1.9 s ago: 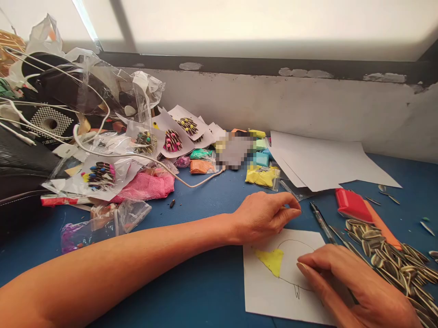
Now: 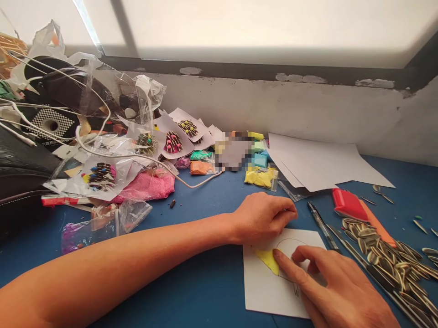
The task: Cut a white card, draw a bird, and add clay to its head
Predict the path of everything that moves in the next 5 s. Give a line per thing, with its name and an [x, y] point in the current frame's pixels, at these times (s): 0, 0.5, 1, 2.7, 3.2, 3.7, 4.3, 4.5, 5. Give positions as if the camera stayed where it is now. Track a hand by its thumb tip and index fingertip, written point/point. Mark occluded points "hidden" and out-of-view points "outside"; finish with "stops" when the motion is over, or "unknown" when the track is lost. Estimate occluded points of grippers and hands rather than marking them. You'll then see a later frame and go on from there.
bag of yellow clay: [261, 177] [261, 177] [261, 177] [261, 177] [261, 177] [273, 182] [292, 191] [274, 180] [286, 190]
small piece of yellow clay: hidden hidden hidden hidden [329, 258] [331, 243] [347, 237] [350, 235] [347, 233]
bag of light blue clay: [261, 159] [261, 159] [261, 159] [261, 159] [261, 159] [261, 159] [275, 179] [281, 188] [283, 176]
left hand: [293, 216]/[294, 223] [292, 216]/[293, 224] [291, 216]/[296, 221] [293, 212]/[300, 216] [367, 250]/[332, 268] [290, 194]/[284, 192] [279, 191]/[297, 180] [269, 181]/[281, 170] [292, 203]/[292, 177]

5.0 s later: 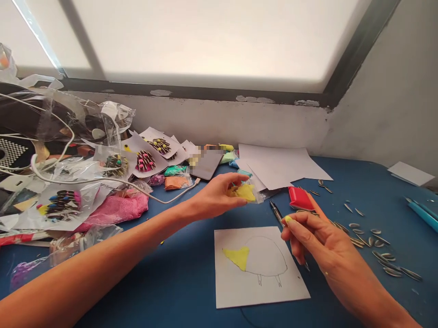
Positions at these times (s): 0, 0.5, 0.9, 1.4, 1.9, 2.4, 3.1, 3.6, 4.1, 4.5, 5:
bag of yellow clay: [246, 192] [267, 218] [269, 221] [278, 217] [272, 214] [259, 200] [262, 227] [263, 241] stops
small piece of yellow clay: [287, 220] [292, 218] [289, 221] [291, 222] [290, 222] [277, 221] hidden hidden hidden hidden hidden
left hand: [251, 203]/[252, 180] [269, 231]/[286, 207] [263, 232]/[288, 211] [284, 230]/[267, 235] [267, 223]/[264, 230] [270, 224]/[264, 235] [278, 234]/[266, 230] [287, 239]/[278, 236] [282, 230]/[272, 232] [286, 228]/[276, 233] [287, 240]/[272, 237]
right hand: [285, 219]/[282, 232] [284, 220]/[284, 225] [282, 224]/[284, 224] [278, 223]/[291, 224] [282, 224]/[286, 225] [280, 228]/[273, 223] [281, 233]/[267, 226] [271, 242]/[287, 240] [281, 230]/[274, 234] [278, 234]/[279, 252] [278, 230]/[280, 248]

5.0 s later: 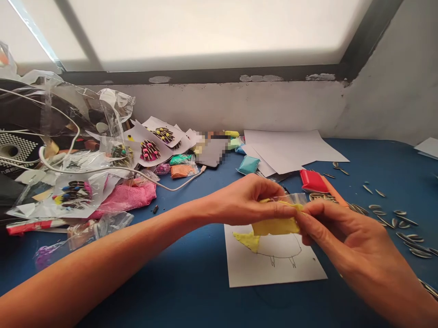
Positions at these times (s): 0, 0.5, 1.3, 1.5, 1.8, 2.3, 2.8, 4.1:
bag of yellow clay: [277, 219] [284, 205] [243, 180] [236, 177] [225, 172] stops
clear bag of dark clay: hidden hidden [272, 178] [272, 178] [272, 178] [278, 171] [296, 169] [298, 186]
left hand: [305, 220]/[286, 219] [292, 218]/[283, 210] [236, 175]/[236, 176] [253, 182]/[259, 179] [258, 186]/[259, 190] [270, 174]/[268, 182] [305, 172]/[297, 180] [299, 191]/[289, 196]
right hand: [293, 211]/[295, 229] [299, 204]/[307, 229] [288, 232]/[273, 235] [286, 231]/[269, 230] [281, 235]/[272, 238] [289, 231]/[279, 236] [287, 181]/[287, 191] [299, 187]/[301, 199]

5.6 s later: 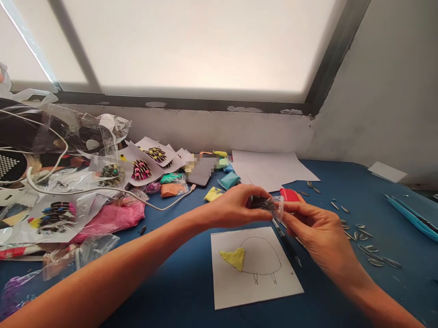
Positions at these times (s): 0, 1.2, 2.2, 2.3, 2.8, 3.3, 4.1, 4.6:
clear bag of dark clay: [267, 206] [265, 217] [254, 207] [251, 204] [220, 227] stops
left hand: [273, 219]/[272, 212] [282, 215]/[271, 222] [259, 206]/[263, 210] [253, 204]/[264, 202] [249, 218]/[238, 221] [242, 236]/[234, 229] [233, 234]/[235, 233] [232, 234]/[232, 231]
right hand: [271, 212]/[270, 210] [271, 219]/[269, 225] [284, 207]/[281, 204] [286, 205]/[280, 204] [260, 221]/[260, 234] [267, 212]/[268, 237] [263, 221]/[261, 221] [263, 223]/[263, 225]

